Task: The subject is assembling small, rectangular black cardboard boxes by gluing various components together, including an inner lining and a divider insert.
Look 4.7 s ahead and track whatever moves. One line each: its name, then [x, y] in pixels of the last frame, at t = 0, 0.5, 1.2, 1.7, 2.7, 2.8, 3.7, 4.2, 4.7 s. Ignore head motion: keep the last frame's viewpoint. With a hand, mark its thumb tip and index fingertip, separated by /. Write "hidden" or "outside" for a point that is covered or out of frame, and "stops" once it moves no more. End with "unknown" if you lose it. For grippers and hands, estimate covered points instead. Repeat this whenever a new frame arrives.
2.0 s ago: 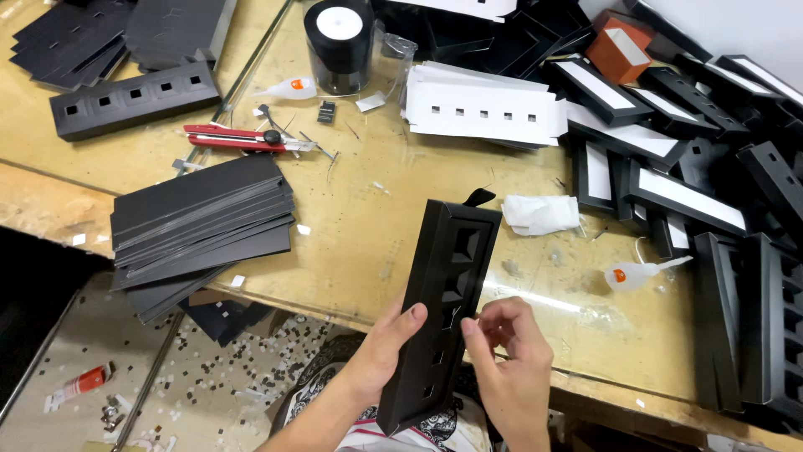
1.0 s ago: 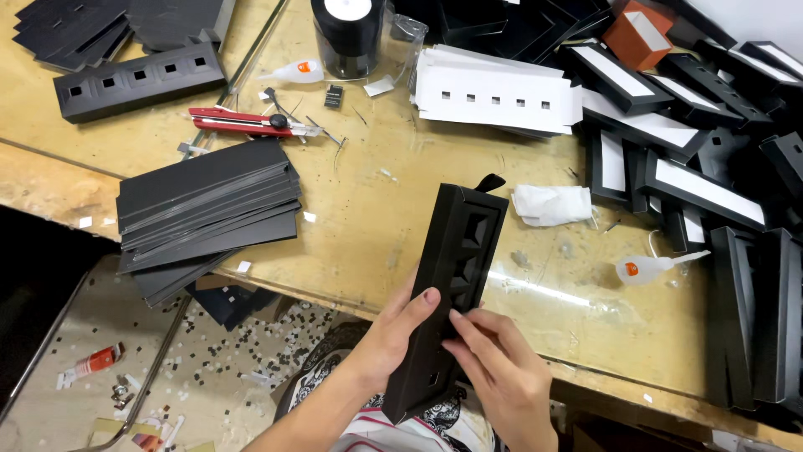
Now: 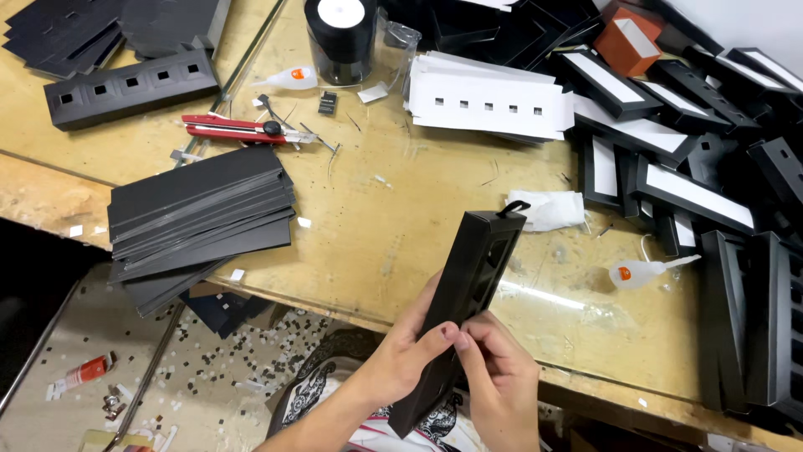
black box with divider insert and ribbon tab: [457, 320] [453, 303] [472, 300] [461, 267] [471, 275] [472, 274] [472, 267] [472, 265] [458, 226]
left hand: [454, 323]/[469, 267] [447, 316]/[454, 253] [471, 305]/[479, 251] [445, 256]/[479, 260] [459, 265]/[488, 266] [460, 262]/[491, 263] [467, 274]/[472, 223] [468, 266]/[470, 208] [441, 218]/[464, 206]
right hand: [458, 332]/[453, 356] [452, 340]/[461, 337] [470, 334]/[479, 346] [457, 344]/[461, 320] [451, 346]/[456, 333] [452, 340]/[456, 333] [460, 324]/[458, 332] [455, 348]/[454, 336] [467, 335]/[455, 313]

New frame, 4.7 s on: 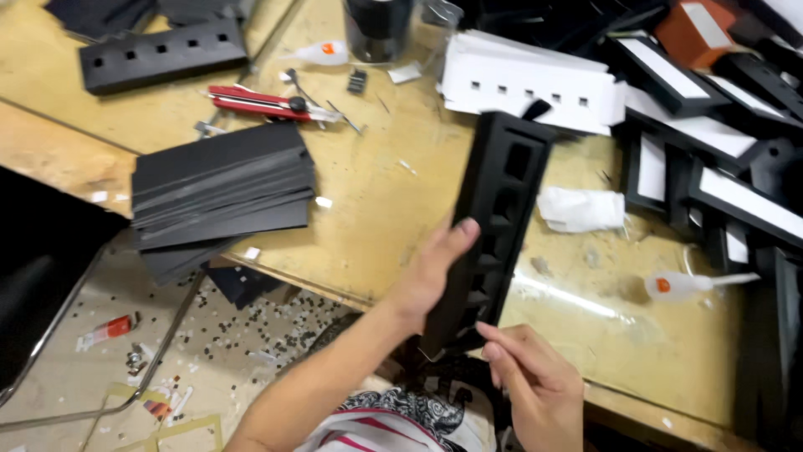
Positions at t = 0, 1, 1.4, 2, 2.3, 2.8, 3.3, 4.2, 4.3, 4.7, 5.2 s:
black box with divider insert and ribbon tab: [489, 232] [522, 269] [494, 268] [474, 291] [704, 333] [783, 346] outside outside stops
black divider insert with five square holes: [164, 55] [164, 55] [164, 55] [164, 55] [164, 55] [164, 55] [164, 55] [275, 156] [331, 180] [379, 162] [454, 160]
small glue bottle with long nozzle: [678, 285] [678, 285] [678, 285] [678, 285] [678, 285] [678, 285] [678, 285] [683, 298] [683, 299] [689, 296] [696, 302]
left hand: [473, 223]/[498, 211] [491, 272]/[497, 217] [479, 242]/[478, 199] [450, 272]/[452, 234] [473, 350]/[477, 247] [347, 295]/[376, 269] [242, 127]/[248, 98] [290, 182]/[279, 131] [344, 214]/[344, 156] [390, 194]/[396, 139] [462, 145]/[479, 151]
right hand: [490, 349]/[479, 324] [476, 332]/[488, 338] [488, 334]/[490, 342] [445, 398]/[507, 308] [607, 425]/[718, 378] unknown

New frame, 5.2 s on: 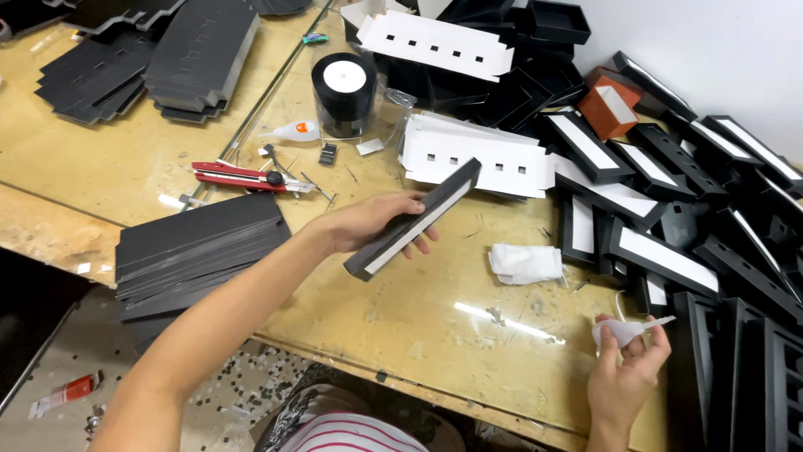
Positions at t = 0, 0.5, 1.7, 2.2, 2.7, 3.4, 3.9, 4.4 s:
black divider insert with five square holes: [414, 218] [362, 187] [354, 225] [359, 218] [468, 216] [497, 267] [571, 164] [530, 198]
left hand: [421, 205]/[437, 207] [383, 208]/[379, 160] [396, 295]/[398, 260] [371, 254]/[350, 201] [449, 226]/[471, 222] [484, 303]/[487, 270] [429, 292]/[434, 258] [489, 254]/[478, 210]
right hand: [609, 328]/[645, 321] [619, 333]/[645, 326] [614, 330]/[640, 324] [616, 327]/[641, 323] [617, 329]/[642, 320] [531, 333]/[549, 307] [559, 201]/[576, 194] [515, 270]/[537, 235]

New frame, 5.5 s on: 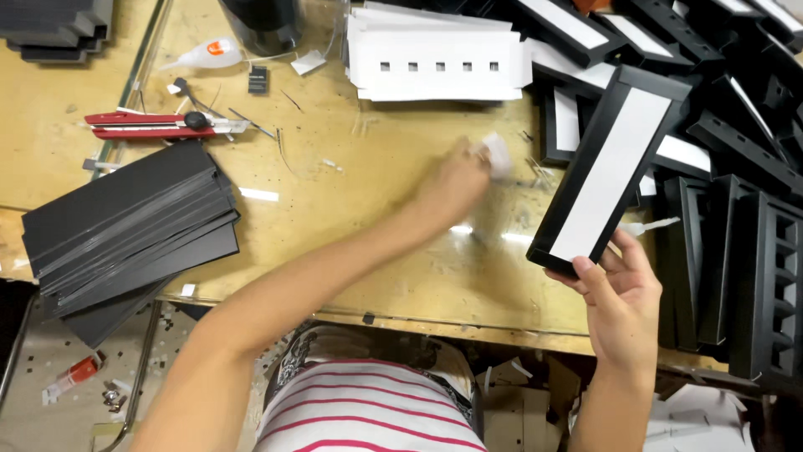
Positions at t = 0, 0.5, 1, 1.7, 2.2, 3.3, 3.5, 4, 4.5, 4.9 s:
black divider insert with five square holes: [609, 172] [529, 181] [411, 218] [402, 226] [413, 224] [354, 197] [349, 216] [358, 204] [506, 164] [512, 171]
white tissue: [494, 156] [402, 225] [469, 258] [438, 259] [413, 181] [417, 241] [531, 98] [526, 89] stops
black box tray with white lining: hidden hidden hidden hidden hidden hidden outside outside outside [54, 36]
left hand: [461, 182]/[470, 179] [385, 240]/[404, 214] [442, 292]/[454, 278] [383, 227]/[393, 194] [375, 226]/[391, 200] [307, 188]/[368, 169] [294, 203]/[359, 175] [337, 211]/[339, 159] outside [14, 51]/outside
right hand: [581, 261]/[601, 227] [522, 265]/[532, 225] [453, 282]/[476, 229] [444, 275]/[427, 233] [405, 199]/[402, 189] [427, 270]/[406, 259] [519, 123]/[518, 102] [356, 278]/[393, 182] [487, 226]/[521, 170] [488, 233]/[531, 176]

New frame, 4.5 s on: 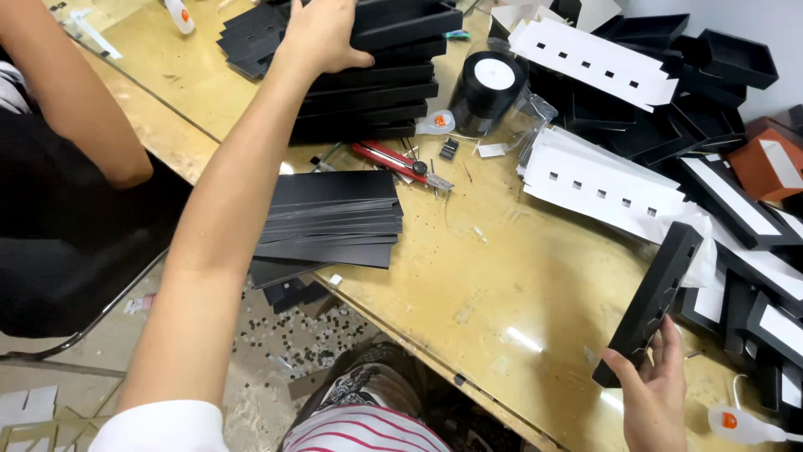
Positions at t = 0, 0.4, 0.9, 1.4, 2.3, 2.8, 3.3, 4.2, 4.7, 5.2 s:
black divider insert with five square holes: [649, 304] [651, 313] [658, 285] [649, 284] stops
small glue bottle with long nozzle: [741, 423] [741, 423] [741, 423] [741, 423] [573, 324] [566, 293] [565, 294] [565, 337] [562, 380] [556, 433]
black box tray with white lining: [383, 20] [384, 52] [356, 180] [539, 308] [523, 312] [518, 313] [517, 313] [521, 318] stops
black box tray with white lining: [383, 50] [392, 94] [369, 215] stops
left hand: [370, 62]/[351, 7] [350, 90]/[362, 56] [346, 206]/[331, 184] [486, 344]/[502, 320] [497, 429]/[500, 301] stops
right hand: [610, 352]/[661, 316] [606, 359]/[670, 326] [624, 325]/[690, 301] [737, 421]/outside [567, 312]/[571, 314] [577, 275]/[574, 289] [576, 276]/[573, 291] [572, 318]/[569, 332] [569, 362]/[568, 374] [561, 415]/[562, 422]

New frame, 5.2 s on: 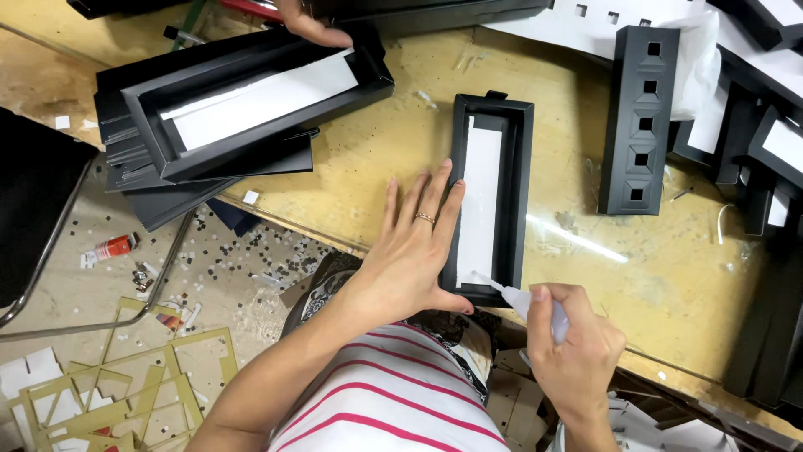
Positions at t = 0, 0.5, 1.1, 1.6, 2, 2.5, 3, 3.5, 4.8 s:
black divider insert with five square holes: [640, 121] [640, 121] [640, 121] [640, 121] [640, 121] [640, 121] [644, 113] [559, 189] [502, 182]
small glue bottle with long nozzle: [537, 310] [557, 286] [558, 177] [619, 209] [739, 227] stops
black box tray with white lining: [487, 200] [487, 199] [487, 201] [488, 202] [489, 199] [491, 196] [491, 199] [489, 194] [501, 188]
left hand: [470, 317]/[459, 182] [471, 315]/[460, 182] [471, 316]/[461, 183] [475, 318]/[462, 183] [473, 314]/[464, 183] [475, 311]/[465, 180] [476, 310]/[464, 181] [488, 271]/[452, 142] [484, 91]/[490, 95]
right hand: [541, 291]/[542, 296] [568, 264]/[551, 268] [573, 149]/[561, 164] [645, 194]/[626, 190] [717, 222]/[738, 224] [637, 173]/[710, 156] [604, 170]/[716, 140] [545, 254]/[639, 212] [438, 260]/[537, 197]

